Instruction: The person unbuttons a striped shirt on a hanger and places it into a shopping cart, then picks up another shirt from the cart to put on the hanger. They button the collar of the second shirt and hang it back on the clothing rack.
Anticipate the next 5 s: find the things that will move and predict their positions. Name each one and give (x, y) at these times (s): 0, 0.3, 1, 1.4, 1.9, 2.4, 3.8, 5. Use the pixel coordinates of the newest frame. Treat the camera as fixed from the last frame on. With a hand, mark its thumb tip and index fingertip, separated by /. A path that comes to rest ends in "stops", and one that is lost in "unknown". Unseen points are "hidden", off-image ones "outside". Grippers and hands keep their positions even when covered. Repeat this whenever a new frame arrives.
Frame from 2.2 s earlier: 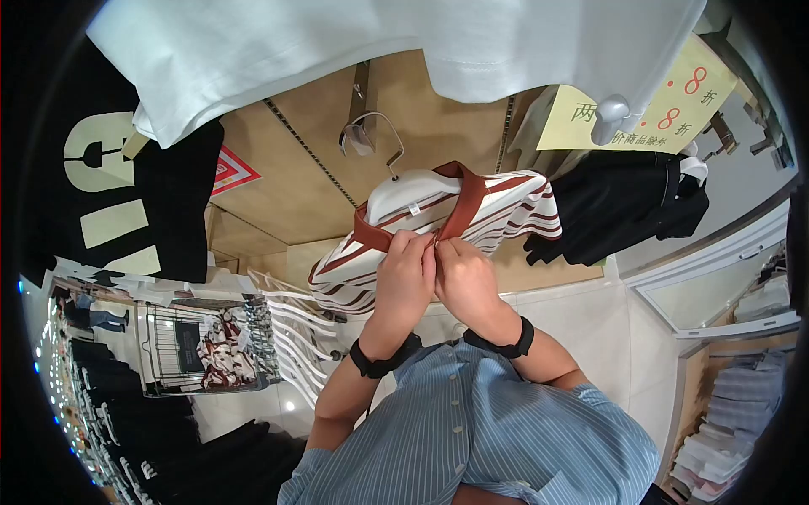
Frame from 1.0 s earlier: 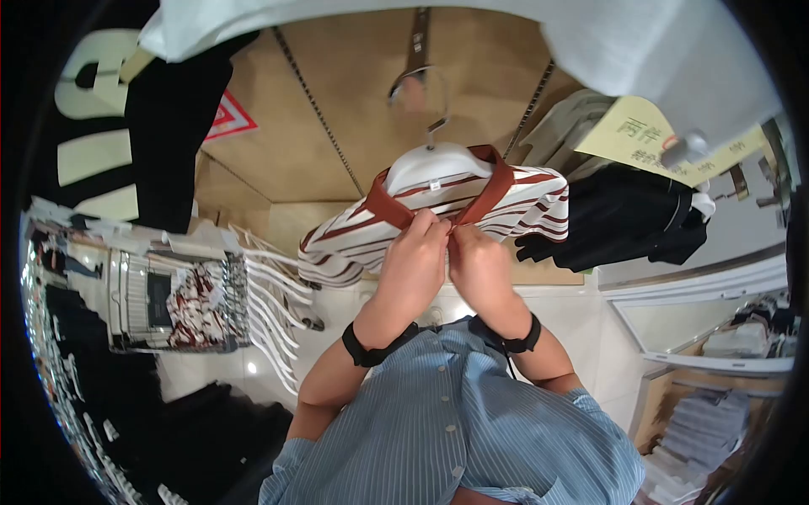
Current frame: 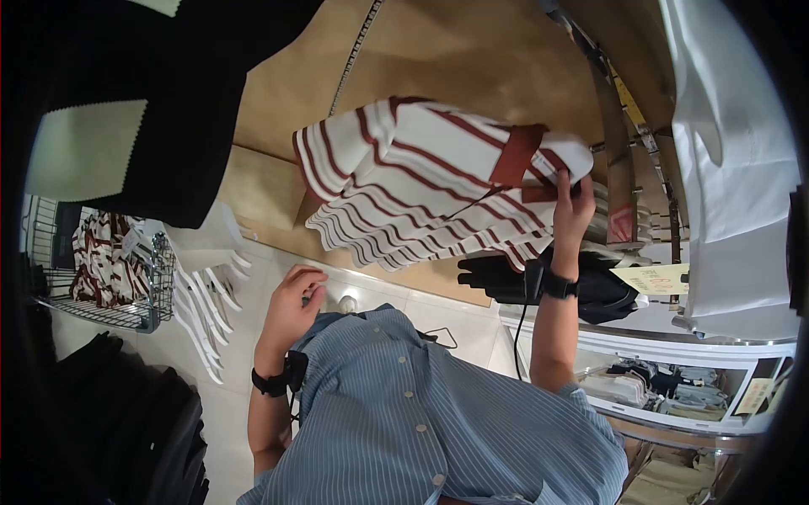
red-striped white polo shirt on a hanger: (430, 183) (447, 142) (460, 129) (103, 180) stops
left hand: (323, 291)/(325, 278) (283, 283)/(284, 273) (275, 319)/(272, 312) (303, 385)/(299, 380) (263, 433)/(257, 427) (221, 490)/(218, 487) (91, 392)/(92, 389) (66, 274)/(70, 276)
right hand: (566, 172)/(569, 163) (561, 123)/(569, 117) (548, 119)/(571, 114) (464, 217)/(477, 205) (399, 298)/(401, 291) (202, 358)/(199, 339) (143, 316)/(148, 304) (141, 313)/(148, 316)

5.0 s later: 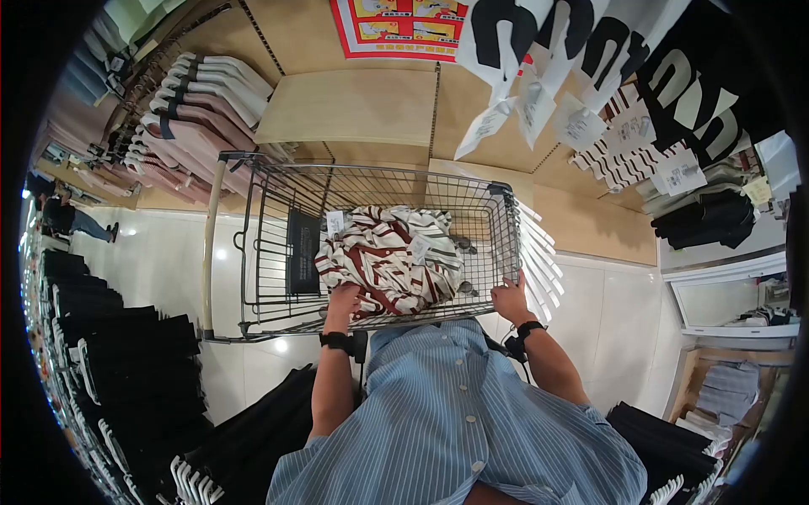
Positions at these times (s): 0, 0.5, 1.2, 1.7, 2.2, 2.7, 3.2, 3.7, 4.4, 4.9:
red-striped white polo shirt: (377, 265) (382, 267) (380, 265) (372, 266) (365, 249) (388, 241) (393, 232) (398, 266) (384, 261) (382, 260)
left hand: (356, 287)/(360, 290) (365, 276)/(362, 275) (365, 267)/(365, 271) (354, 268)/(357, 256) (390, 281)/(397, 274) (345, 261)/(343, 243) (309, 214)/(309, 198) (348, 272)/(350, 262) (329, 260)/(332, 250) (334, 268)/(334, 256)
right hand: (494, 296)/(496, 299) (484, 298)/(487, 300) (474, 296)/(482, 301) (475, 294)/(481, 300) (410, 278)/(411, 246) (447, 245)/(435, 216) (496, 219)/(496, 198) (444, 289)/(450, 287) (522, 297)/(525, 275) (524, 290)/(524, 284)

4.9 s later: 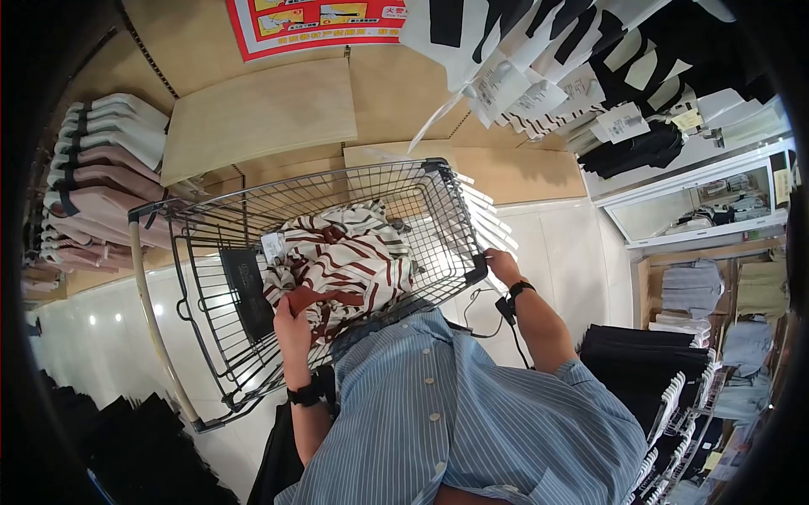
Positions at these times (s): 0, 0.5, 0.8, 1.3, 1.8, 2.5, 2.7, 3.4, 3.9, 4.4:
red-striped white polo shirt: (344, 278) (341, 275) (345, 274) (349, 273) (351, 271) (356, 278) (345, 284) (327, 283) (302, 301) (318, 290)
white plastic hanger: (490, 268) (496, 289) (517, 301) (516, 313) (557, 324) (495, 247) (428, 262) (428, 265) (422, 297) (422, 271)
left hand: (300, 306)/(294, 292) (299, 302)/(296, 291) (302, 295)/(299, 284) (306, 293)/(302, 283) (311, 288)/(307, 276) (316, 283)/(305, 243) (317, 291)/(301, 254) (267, 280)/(255, 273) (390, 303)/(383, 270) (367, 312)/(345, 290)
right hand: (488, 260)/(485, 254) (507, 278)/(509, 277) (536, 288)/(536, 290) (541, 307)/(537, 308) (570, 346)/(568, 341) (556, 244)/(549, 241) (480, 241)/(473, 240) (439, 280)/(440, 260) (406, 309)/(399, 272) (401, 290)/(408, 255)

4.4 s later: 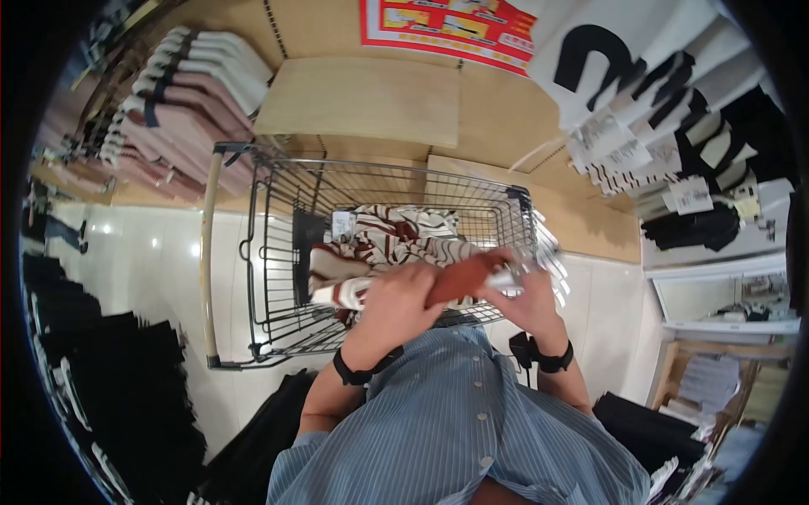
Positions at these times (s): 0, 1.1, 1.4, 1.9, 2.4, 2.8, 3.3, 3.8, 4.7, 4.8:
red-striped white polo shirt: (404, 268) (439, 278) (443, 279) (463, 283) (532, 245) (676, 210) (705, 404) (676, 399) (696, 321) (699, 317)
white plastic hanger: (503, 278) (411, 258) (418, 246) (457, 264) (608, 187) hidden (746, 421) (709, 446) (722, 320) (725, 311)
left hand: (444, 300)/(432, 274) (374, 274)/(363, 257) (373, 265)/(360, 245) (400, 269)/(395, 245) (394, 229)/(321, 173) (489, 262)/(449, 206) (612, 375)/(614, 375) (631, 374)/(638, 350) (673, 302)/(670, 300) (679, 301)/(674, 300)
right hand: (479, 290)/(495, 260) (545, 260)/(551, 239) (541, 274)/(545, 254) (537, 277)/(546, 259) (654, 275)/(662, 260) (740, 367)/(748, 359) (702, 454)/(708, 451) (685, 468)/(695, 463) (713, 343)/(718, 338) (715, 336)/(719, 331)

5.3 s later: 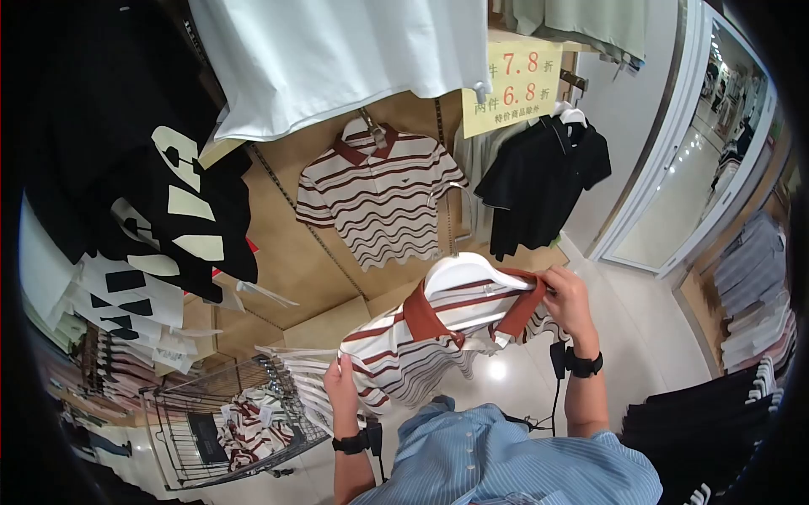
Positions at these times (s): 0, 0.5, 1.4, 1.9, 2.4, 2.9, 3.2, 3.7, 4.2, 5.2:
red-striped white polo shirt: (436, 341) (401, 260) (406, 231) (407, 243) (415, 243) (414, 233) (413, 228) (415, 224) (417, 228) (422, 229)
white plastic hanger: (460, 270) (407, 185) (400, 183) stops
left hand: (344, 356)/(354, 351) (318, 274)/(329, 273) (411, 244)/(382, 249) (413, 262)/(410, 262) (432, 278)/(430, 278) (430, 268)/(430, 269) (434, 265)/(435, 266) (439, 261)/(439, 265) (442, 262)/(439, 267) (424, 248)/(420, 252)
right hand: (542, 290)/(538, 277) (478, 204)/(474, 191) (427, 245)/(432, 239) (432, 257)/(434, 265) (435, 272)/(437, 273) (442, 266)/(446, 265) (446, 257)/(446, 254) (448, 259)/(447, 252) (449, 261)/(446, 255) (447, 252)/(446, 255)

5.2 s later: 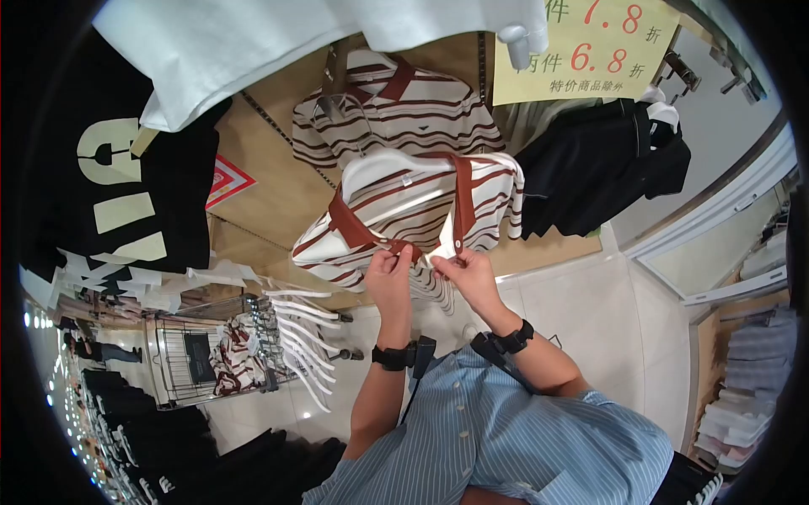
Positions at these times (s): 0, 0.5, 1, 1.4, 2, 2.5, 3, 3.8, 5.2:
red-striped white polo shirt: (411, 221) (406, 223) (406, 226) (405, 224) (400, 228) (409, 230) (404, 238) (352, 246) (373, 151)
white plastic hanger: (382, 165) (382, 165) (382, 165) (382, 165) (382, 165) (382, 165) (382, 165) (374, 172) (401, 62)
left hand: (407, 248)/(402, 251) (409, 258)/(408, 261) (414, 263)/(409, 262) (408, 262)/(403, 261) (387, 256)/(370, 238) (395, 235)/(393, 231) (400, 248)/(402, 240) (390, 255)/(390, 242) (363, 365)/(360, 362)
right hand: (436, 260)/(435, 260) (422, 253)/(417, 251) (421, 258)/(419, 253) (417, 259)/(416, 252) (451, 245)/(439, 233) (425, 250)/(422, 238) (420, 248)/(424, 236) (405, 246)/(391, 213) (443, 92)/(451, 66)

